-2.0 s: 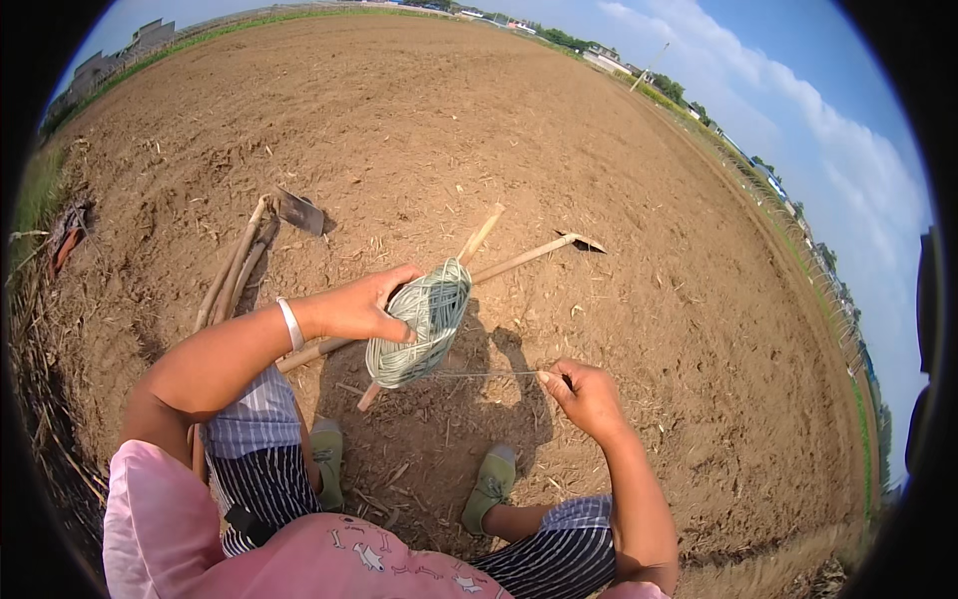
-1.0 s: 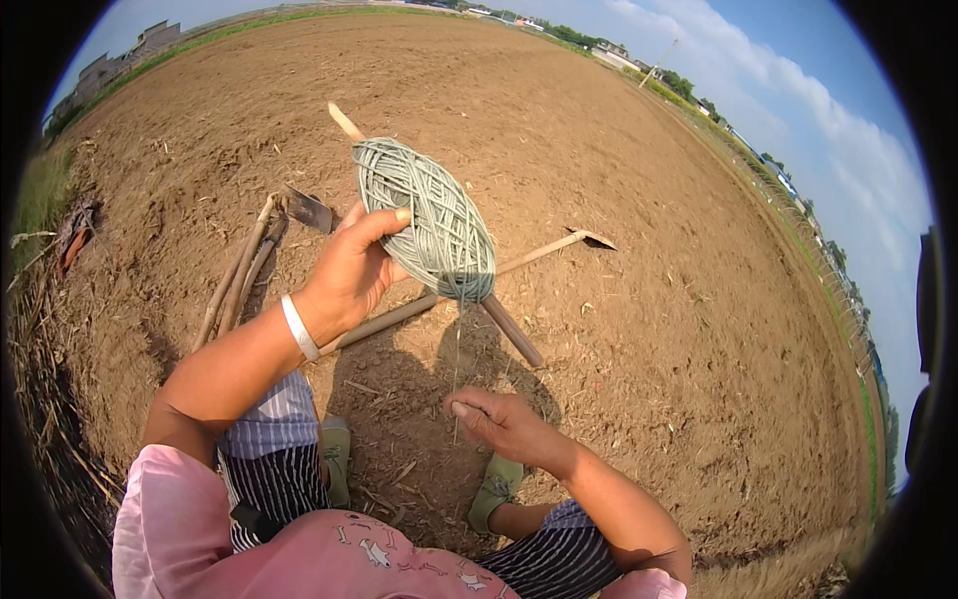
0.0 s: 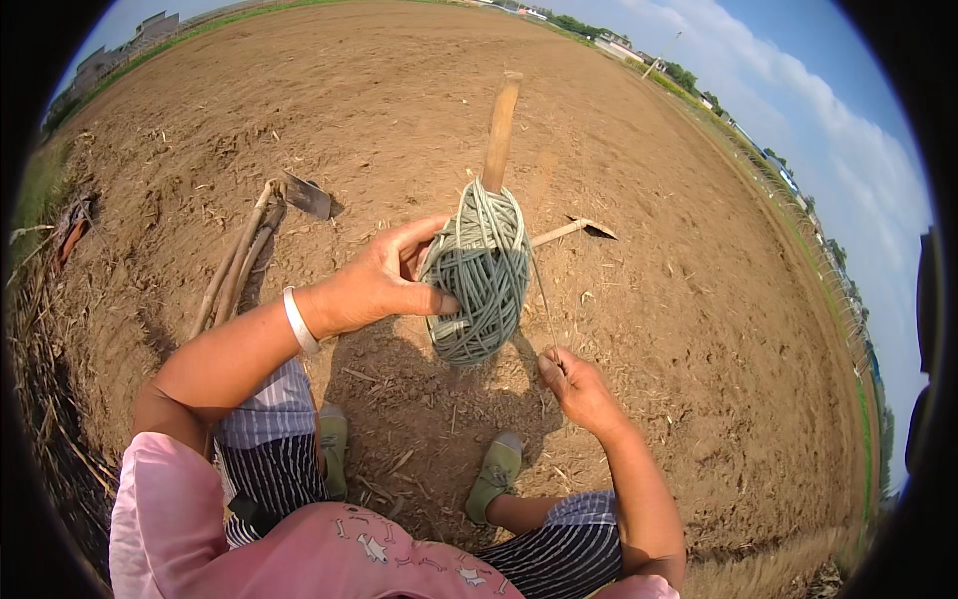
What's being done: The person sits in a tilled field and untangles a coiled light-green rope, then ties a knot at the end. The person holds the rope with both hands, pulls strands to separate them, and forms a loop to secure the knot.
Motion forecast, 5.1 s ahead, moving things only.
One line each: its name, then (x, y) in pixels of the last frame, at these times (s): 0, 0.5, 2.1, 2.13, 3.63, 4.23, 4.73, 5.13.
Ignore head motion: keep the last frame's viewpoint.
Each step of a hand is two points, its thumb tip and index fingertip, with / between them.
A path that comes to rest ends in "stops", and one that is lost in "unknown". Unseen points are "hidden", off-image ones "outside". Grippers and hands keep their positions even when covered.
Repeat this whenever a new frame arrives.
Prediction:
light-green rope wound on a wooden stick: (477, 274) (442, 251) (514, 349) (511, 350) (429, 304) (488, 285) (445, 258) (419, 369)
left hand: (458, 301)/(477, 228) (417, 223)/(442, 225) (500, 346)/(501, 285) (500, 353)/(505, 295) (435, 320)/(455, 258) (470, 333)/(493, 237) (429, 232)/(451, 215) (409, 380)/(452, 335)
right hand: (542, 363)/(543, 370) (500, 372)/(505, 379) (533, 338)/(509, 335) (526, 344)/(504, 338) (558, 354)/(564, 363) (552, 344)/(552, 363) (510, 357)/(514, 371) (550, 357)/(556, 353)

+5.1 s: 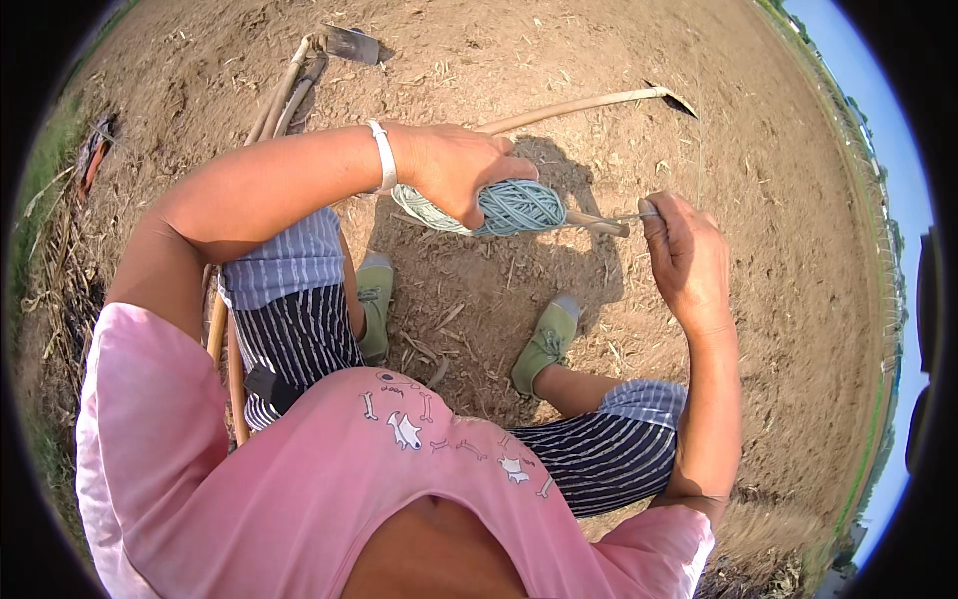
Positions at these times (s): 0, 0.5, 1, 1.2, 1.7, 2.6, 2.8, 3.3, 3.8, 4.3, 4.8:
light-green rope wound on a wooden stick: (482, 207) (585, 180) (492, 18) (494, 98) (555, 262) (517, 171) (482, 214) (567, 88) (521, 25) (530, 138) (536, 237)
left hand: (467, 220)/(524, 171) (545, 209)/(611, 116) outside (493, 66)/(520, 50) (505, 274)/(595, 223) (523, 170)/(556, 121) (477, 237)/(526, 187) (572, 101)/(574, 17) outside (540, 139)/(563, 83) (498, 242)/(567, 193)
right hand: (644, 212)/(650, 209) (655, 186)/(650, 200) (528, 240)/(534, 243) (606, 218)/(611, 221) (638, 208)/(637, 225) (616, 226)/(622, 224) (620, 232)/(635, 232) (644, 193)/(624, 215) (552, 227)/(536, 231) (597, 233)/(610, 235) (662, 204)/(666, 230)

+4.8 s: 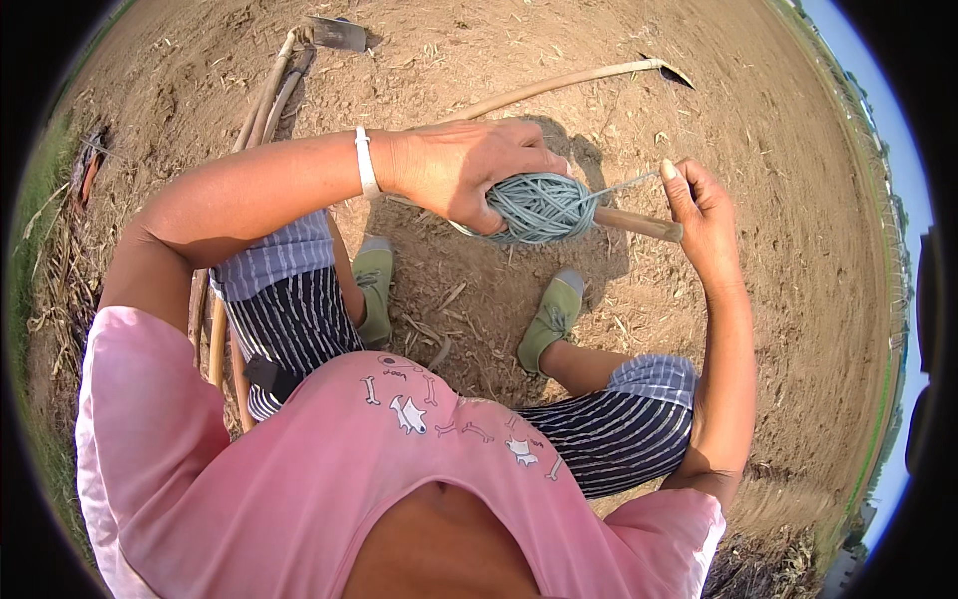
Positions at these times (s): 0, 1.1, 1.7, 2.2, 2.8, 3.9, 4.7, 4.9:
light-green rope wound on a wooden stick: (530, 207) (582, 152) (499, 40) (485, 2) (510, 225) (470, 156) outside outside
left hand: (490, 214)/(559, 160) (596, 167)/(606, 122) outside outside (465, 221)/(544, 177) (474, 180)/(509, 121) outside outside
right hand: (659, 168)/(665, 195) (598, 161)/(574, 164) (637, 141)/(620, 159) (543, 196)/(541, 195) (644, 177)/(664, 195) (611, 203)/(633, 202) (559, 190)/(549, 190) (531, 223)/(526, 215)

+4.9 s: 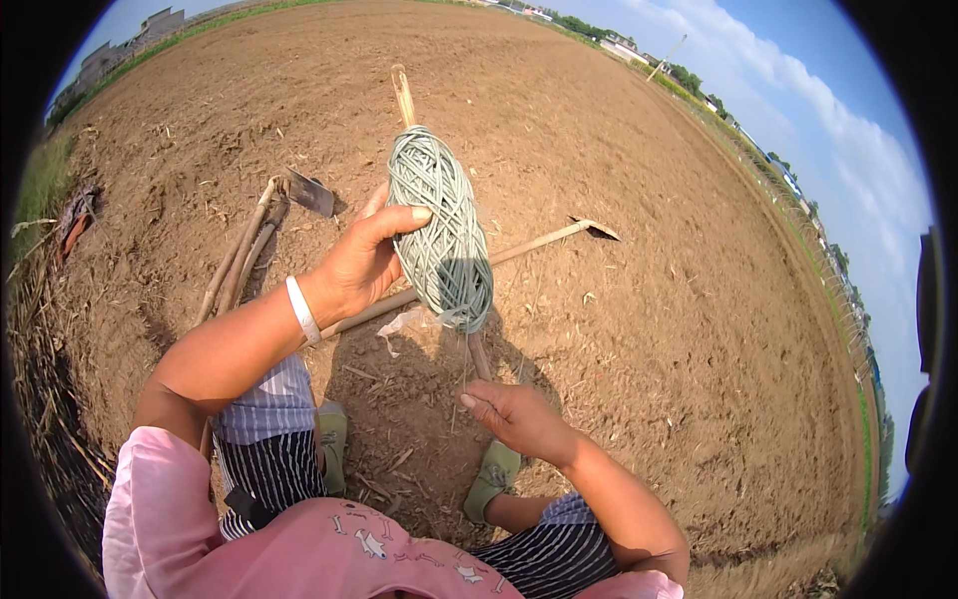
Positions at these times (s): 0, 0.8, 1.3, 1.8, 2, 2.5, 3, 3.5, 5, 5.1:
light-green rope wound on a wooden stick: (440, 229) (430, 231) (438, 324) (498, 378) (473, 251) (443, 265) (463, 401) (433, 197) (445, 244) (450, 264)
left hand: (424, 208)/(431, 179) (409, 200)/(434, 187) (448, 338)/(464, 280) (460, 403)/(518, 336) (469, 291)/(469, 200) (428, 224)/(456, 221) (428, 413)/(489, 369) (414, 166)/(416, 150) (435, 197)/(447, 184) (445, 229)/(453, 212)
right hand: (467, 404)/(464, 398) (454, 416)/(441, 400) (528, 374)/(540, 371) (552, 363)/(555, 369) (525, 353)/(516, 348) (510, 368)/(513, 363) (572, 351)/(573, 368) (472, 386)/(471, 398) (466, 388)/(463, 393) (494, 371)/(492, 379)

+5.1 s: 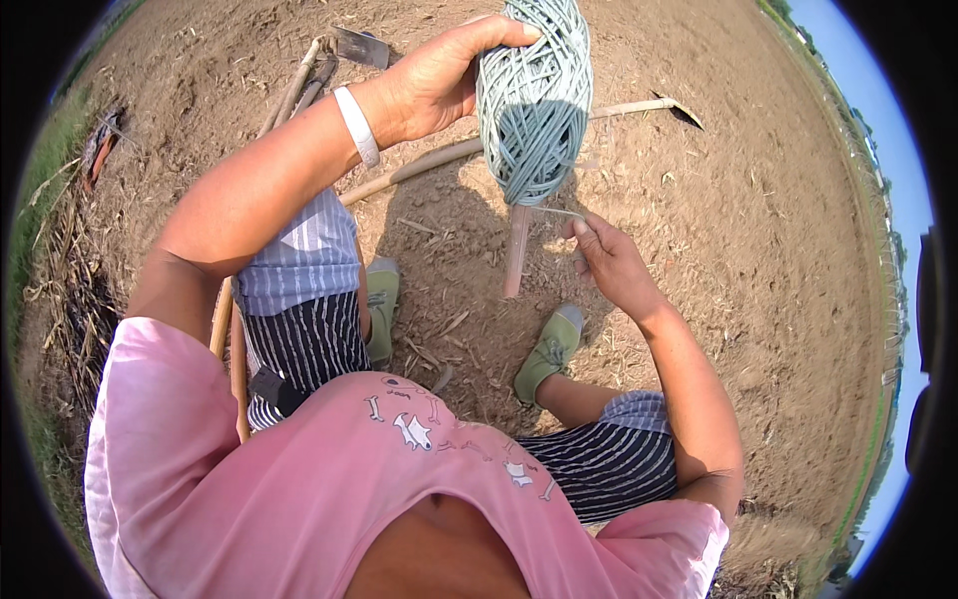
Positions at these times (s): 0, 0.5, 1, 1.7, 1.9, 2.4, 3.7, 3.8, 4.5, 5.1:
light-green rope wound on a wooden stick: (534, 94) (529, 250) (577, 121) (567, 166) (575, 178) (534, 146) (510, 256) (509, 257) (496, 145) (517, 246)
left hand: (536, 44)/(541, 35) (490, 253)/(558, 210) (597, 122)/(580, 67) (534, 124)/(538, 93) (566, 177)/(570, 139) (513, 131)/(523, 82) (483, 260)/(524, 213) (481, 265)/(521, 220) (509, 132)/(512, 100) (492, 238)/(549, 208)
right hand: (575, 231)/(570, 241) (655, 219)/(650, 230) (574, 194)/(597, 171) (623, 212)/(596, 209) (612, 215)/(586, 208) (626, 191)/(615, 206) (602, 250)/(620, 246) (598, 256)/(617, 251) (680, 251)/(694, 280) (667, 226)/(684, 245)

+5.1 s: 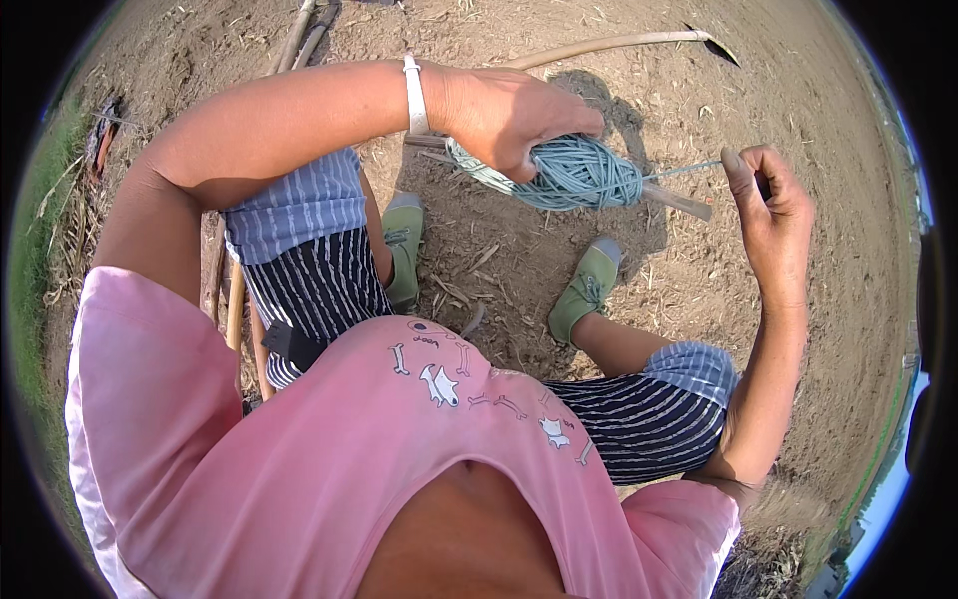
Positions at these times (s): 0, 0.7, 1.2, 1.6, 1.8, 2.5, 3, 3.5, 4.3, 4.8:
light-green rope wound on a wooden stick: (554, 171) outside (544, 86) (622, 134) outside (553, 82) (542, 176) (610, 192) outside outside
left hand: (525, 162)/(589, 130) outside (534, 86)/(564, 43) (564, 130)/(634, 78) outside (557, 70)/(569, 30) (521, 177)/(576, 150) (564, 193)/(635, 132) outside outside
right hand: (723, 157)/(740, 181) (609, 167)/(591, 176) (670, 179)/(679, 178) (708, 157)/(700, 176) (727, 140)/(711, 159) (667, 173)/(676, 172) (673, 196)/(697, 198) (777, 159)/(776, 193) (554, 221)/(564, 216) (729, 181)/(731, 194)

